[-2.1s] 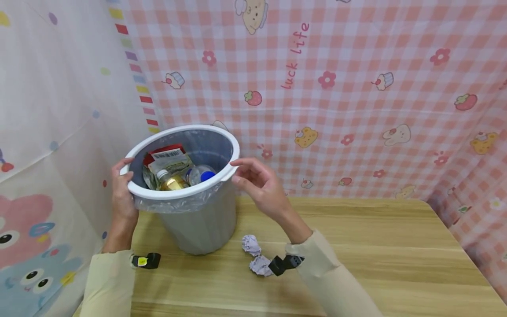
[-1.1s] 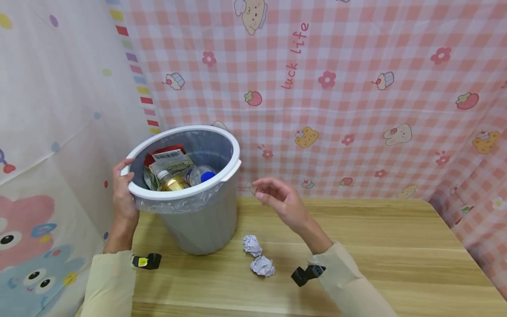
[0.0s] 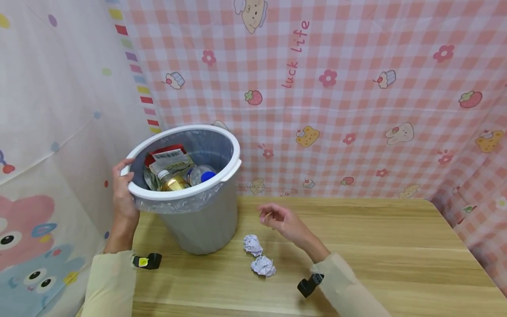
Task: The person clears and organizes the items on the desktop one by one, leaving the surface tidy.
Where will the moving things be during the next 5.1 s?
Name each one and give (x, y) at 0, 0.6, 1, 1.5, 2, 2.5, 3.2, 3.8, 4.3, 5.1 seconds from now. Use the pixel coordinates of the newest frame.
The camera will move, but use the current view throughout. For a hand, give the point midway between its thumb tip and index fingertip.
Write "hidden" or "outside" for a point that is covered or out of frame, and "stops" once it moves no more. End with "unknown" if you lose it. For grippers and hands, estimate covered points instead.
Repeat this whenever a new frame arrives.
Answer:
crumpled white paper ball: (263, 266) (263, 266) (263, 266) (262, 267) (262, 268) (262, 268) (262, 267) (263, 264) (264, 256) (267, 243)
right hand: (258, 214) (259, 248) (260, 257) (260, 260) (261, 261) (261, 260) (261, 257) (261, 254) (263, 248) (266, 234)

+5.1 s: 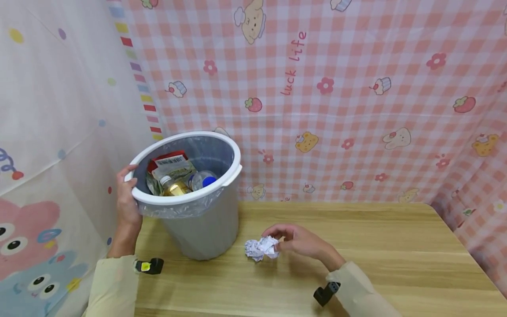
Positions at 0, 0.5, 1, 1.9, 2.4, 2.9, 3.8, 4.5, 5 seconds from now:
crumpled white paper ball: (268, 247) (270, 235) (271, 220) (271, 191) (267, 181) (258, 170) (232, 160) (210, 161) (200, 163)
right hand: (266, 238) (269, 229) (271, 215) (272, 187) (269, 178) (260, 166) (236, 158) (215, 156) (205, 160)

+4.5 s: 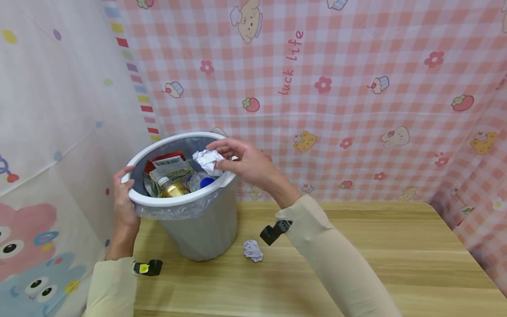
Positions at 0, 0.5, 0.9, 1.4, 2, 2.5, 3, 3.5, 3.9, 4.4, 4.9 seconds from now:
crumpled white paper ball: (208, 161) (197, 164) (186, 166) (182, 165) (182, 168) (182, 168) (181, 169) (161, 194) stops
right hand: (212, 157) (202, 161) (190, 163) stops

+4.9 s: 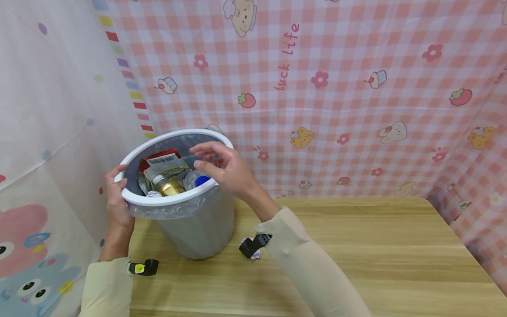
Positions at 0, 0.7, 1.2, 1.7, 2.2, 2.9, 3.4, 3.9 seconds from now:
right hand: (196, 159) (217, 161) (234, 169) (246, 180) (248, 199) (248, 227) (248, 233) (247, 239)

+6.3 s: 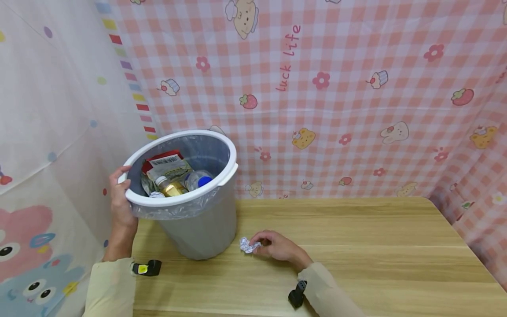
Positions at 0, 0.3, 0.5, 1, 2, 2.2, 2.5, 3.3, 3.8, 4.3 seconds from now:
crumpled white paper ball: (250, 246) (250, 245) (250, 245) (249, 244) (256, 233) (258, 231) (259, 225) (263, 208) (264, 201) (265, 193)
right hand: (251, 245) (252, 243) (252, 243) (252, 241) (260, 233) (263, 229) (264, 225) (269, 208) (270, 202) (272, 196)

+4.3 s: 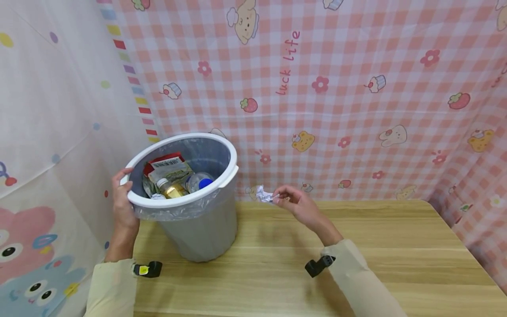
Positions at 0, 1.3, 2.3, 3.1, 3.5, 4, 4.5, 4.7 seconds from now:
crumpled white paper ball: (265, 195) (259, 169) (219, 148) (185, 160) (179, 164) (178, 168) (177, 173) (185, 191)
right hand: (272, 197) (268, 174) (230, 154) (200, 163) (195, 168) (193, 171) stops

